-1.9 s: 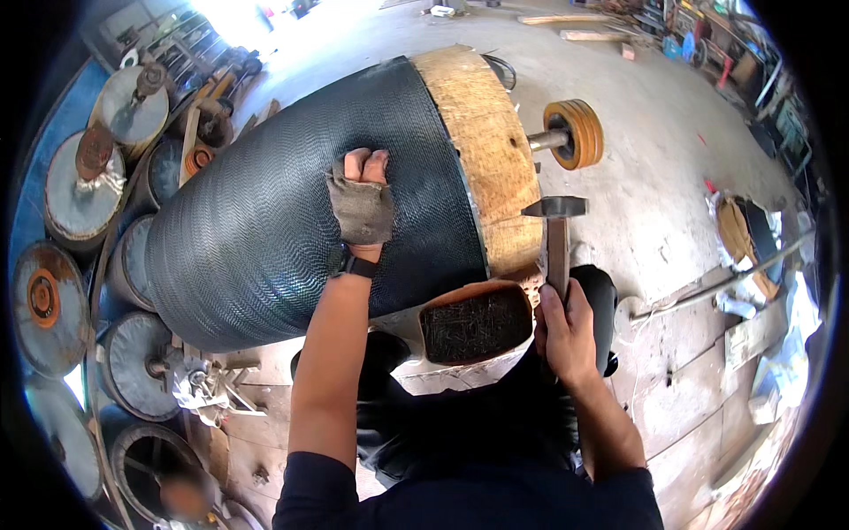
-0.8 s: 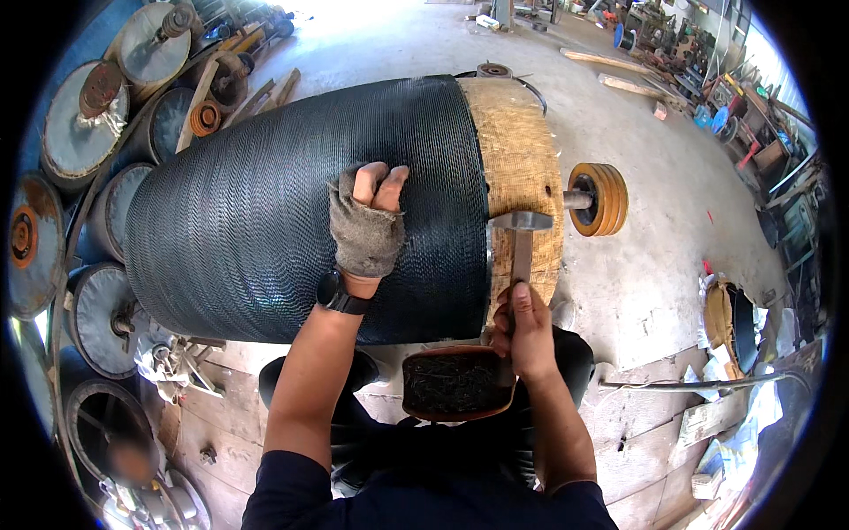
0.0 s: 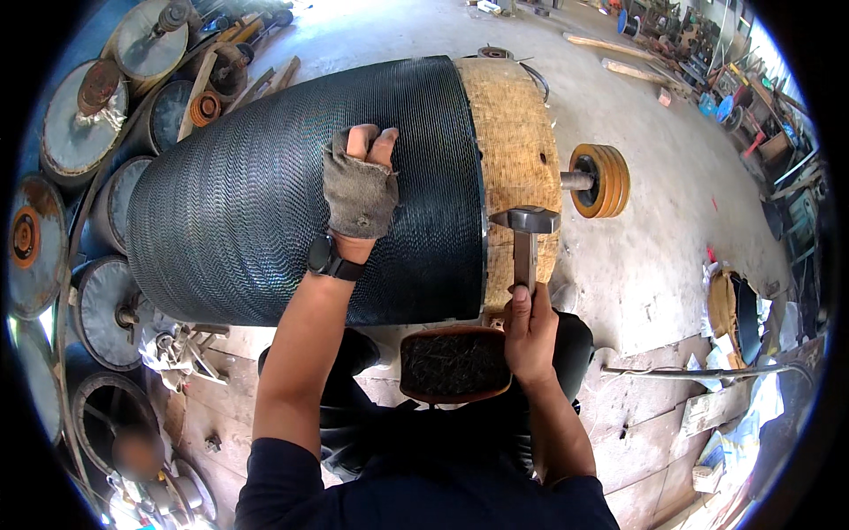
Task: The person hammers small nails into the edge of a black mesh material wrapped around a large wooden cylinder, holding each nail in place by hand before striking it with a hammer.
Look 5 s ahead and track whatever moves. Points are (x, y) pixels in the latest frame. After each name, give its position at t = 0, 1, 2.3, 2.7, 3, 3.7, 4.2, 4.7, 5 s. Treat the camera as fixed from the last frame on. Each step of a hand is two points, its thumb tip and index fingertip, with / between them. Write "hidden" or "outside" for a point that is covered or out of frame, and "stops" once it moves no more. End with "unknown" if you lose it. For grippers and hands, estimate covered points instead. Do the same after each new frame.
steel hammer with wooden handle: (524, 246) (586, 278) (528, 281) (526, 280) (536, 287) (525, 276) (576, 316) (529, 270) (539, 283)
left hand: (382, 155)/(391, 129) (388, 161)/(396, 134) (473, 254)/(488, 227) (487, 252)/(489, 197) (491, 252)/(480, 192) (475, 378)/(474, 364) (472, 376)/(469, 369) stops
right hand: (518, 291)/(516, 295) (544, 299)/(550, 298) (522, 321)/(525, 322) (518, 320)/(525, 315) (522, 318)/(532, 314) (532, 319)/(533, 317) (530, 323)/(533, 325) stops

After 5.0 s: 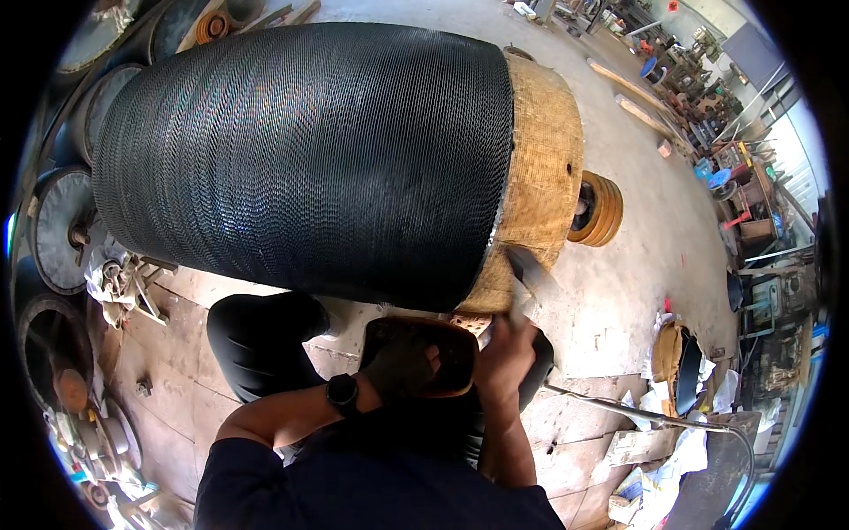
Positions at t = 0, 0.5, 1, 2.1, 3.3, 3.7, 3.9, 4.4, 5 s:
steel hammer with wooden handle: (523, 290) (521, 299) (546, 314) (510, 293) (512, 273) (531, 267) (525, 258) (527, 258) (529, 267)
left hand: (430, 370)/(430, 360) (434, 372)/(436, 359) (428, 232)/(443, 225) (469, 258)/(491, 242) (482, 235)/(498, 193) (491, 240)/(509, 185) (491, 237)/(509, 176) (491, 243)/(503, 173) (444, 372)/(442, 364)
right hand: (501, 322)/(510, 325) (503, 331)/(507, 330) (507, 332)/(509, 331) (489, 330)/(502, 329) (495, 316)/(507, 315) (519, 313)/(528, 310) (519, 309)/(529, 311) (522, 312)/(531, 310) (523, 312)/(527, 316)

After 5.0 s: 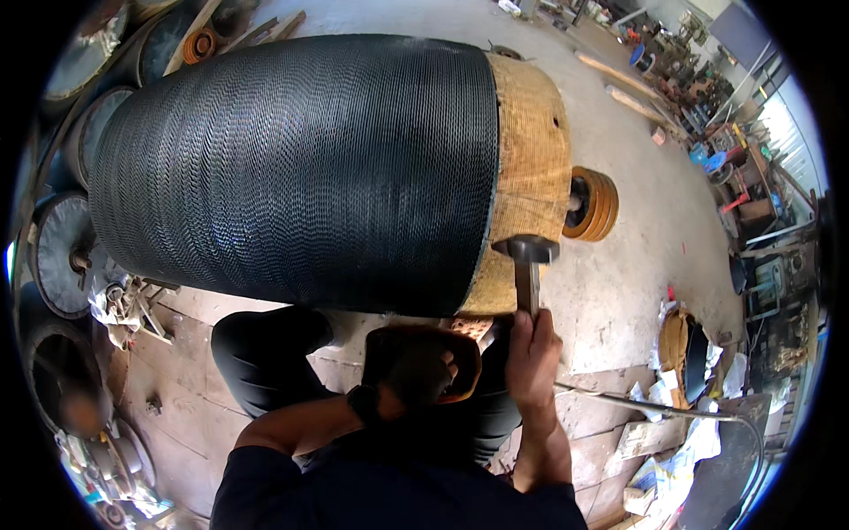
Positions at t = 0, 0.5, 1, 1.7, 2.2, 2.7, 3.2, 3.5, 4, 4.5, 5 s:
steel hammer with wooden handle: (527, 269) (603, 313) (527, 270) (577, 326) (532, 292) (515, 296) (505, 293) (503, 290) (501, 290) (505, 301) (510, 306)
left hand: (448, 377)/(446, 368) (458, 376)/(457, 364) (420, 236)/(451, 209) (414, 196)/(436, 173) (413, 190)/(437, 168) (397, 158)/(425, 132) (463, 265)/(482, 243) (465, 256)/(482, 229) (496, 265)/(487, 211) (485, 271)/(477, 217) (484, 265)/(483, 215)
right hand: (523, 314)/(527, 318) (552, 336)/(536, 337) (531, 318)/(525, 321) (532, 331)/(525, 335) (514, 327)/(515, 326) (503, 331)/(509, 329) (494, 332)/(503, 326) (494, 330)/(498, 324) (489, 327)/(501, 317) stops

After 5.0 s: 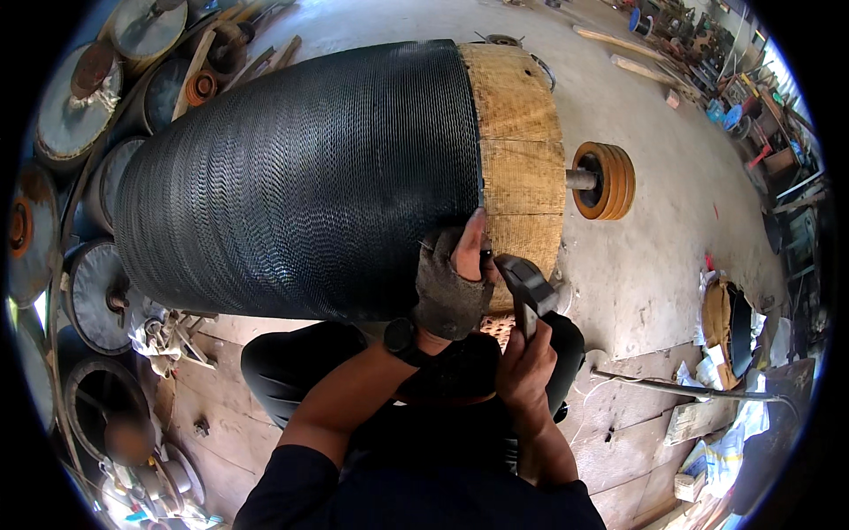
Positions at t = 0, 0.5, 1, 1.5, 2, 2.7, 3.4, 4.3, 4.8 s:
steel hammer with wooden handle: (525, 298) (534, 299) (534, 279) (525, 270) (541, 289) (538, 279) (580, 236) (527, 281) (518, 286)
left hand: (489, 259)/(473, 209) (471, 357)/(471, 327) (476, 383)/(471, 368) (473, 381)/(468, 370) (470, 374)/(467, 364) (469, 370)/(474, 349) (409, 242)/(418, 225) (388, 204)/(408, 175) (469, 271)/(482, 239)
right hand: (509, 324)/(523, 315) (513, 325)/(525, 316) (520, 319)/(528, 313) (518, 317)/(531, 314) (527, 330)/(530, 330) (525, 318)/(530, 322) (541, 272)/(545, 278) (511, 322)/(523, 321) (503, 328)/(516, 326)

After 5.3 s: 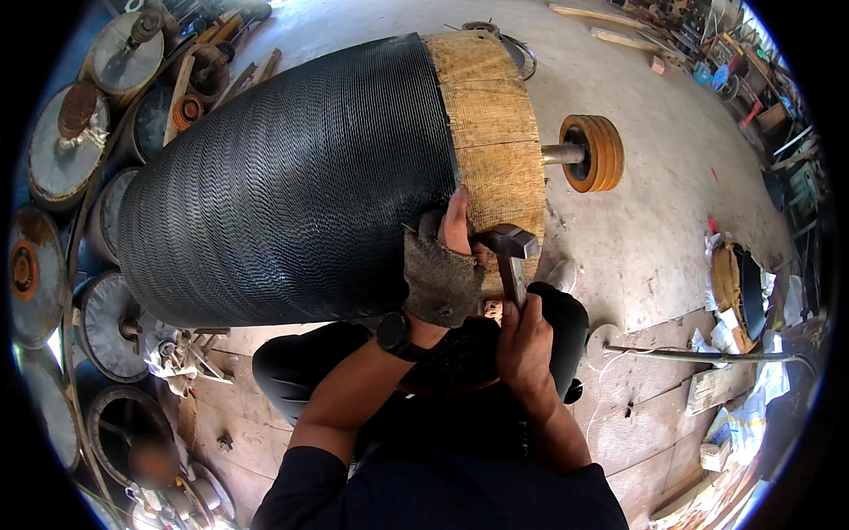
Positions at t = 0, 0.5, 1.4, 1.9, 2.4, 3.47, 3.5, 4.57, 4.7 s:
steel hammer with wooden handle: (511, 261) (515, 260) (596, 297) (517, 253) (568, 276) (565, 278) (530, 252) (510, 272) (510, 272)
left hand: (473, 243)/(458, 187) (472, 331)/(470, 302) (485, 375)/(486, 358) (469, 330)/(468, 313) (387, 211)/(391, 187) (386, 193)/(389, 166) (386, 192)/(389, 163) (459, 260)/(466, 222) (458, 255)/(465, 218)
right hand: (508, 307)/(519, 298) (517, 305)/(526, 302) (542, 318)/(529, 319) (515, 297)/(522, 297) (524, 304)/(529, 306) (517, 304)/(532, 300) (519, 302)/(531, 301) (503, 318)/(513, 316) (502, 317)/(513, 313)

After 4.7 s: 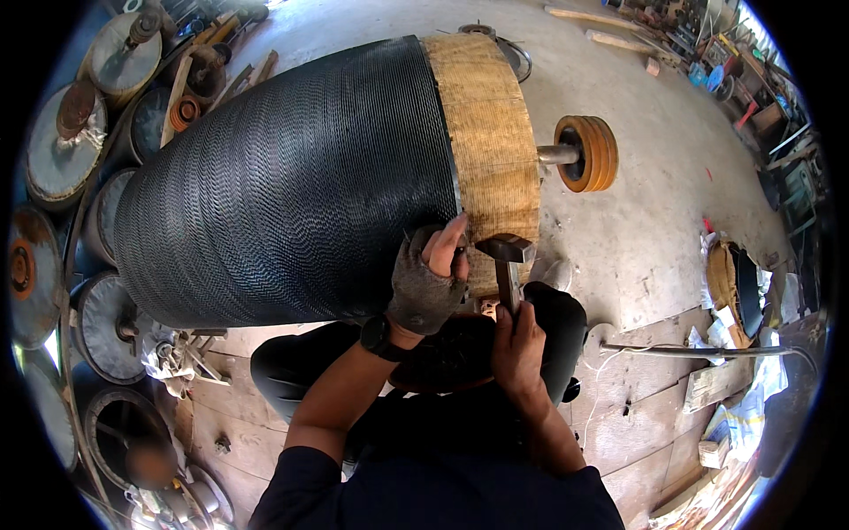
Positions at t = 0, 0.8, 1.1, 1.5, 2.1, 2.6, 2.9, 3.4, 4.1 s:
steel hammer with wooden handle: (507, 268) (506, 260) (514, 259) (559, 286) (507, 257) (578, 296) (539, 270) (592, 321) (539, 272)
left hand: (456, 250)/(463, 213) (467, 240)/(455, 183) (469, 249)/(448, 188) (483, 357)/(479, 341) (489, 363)/(484, 352) (444, 288)/(435, 271) (459, 322)/(459, 309) (439, 294)/(439, 276) (391, 201)/(393, 181)
right hand: (500, 312)/(510, 308) (503, 308)/(518, 293) (509, 303)/(524, 291) (526, 311)/(525, 314) (509, 306)/(515, 313) (533, 318)/(528, 319) (525, 310)/(526, 312) (527, 316)/(531, 314) (513, 300)/(525, 299)

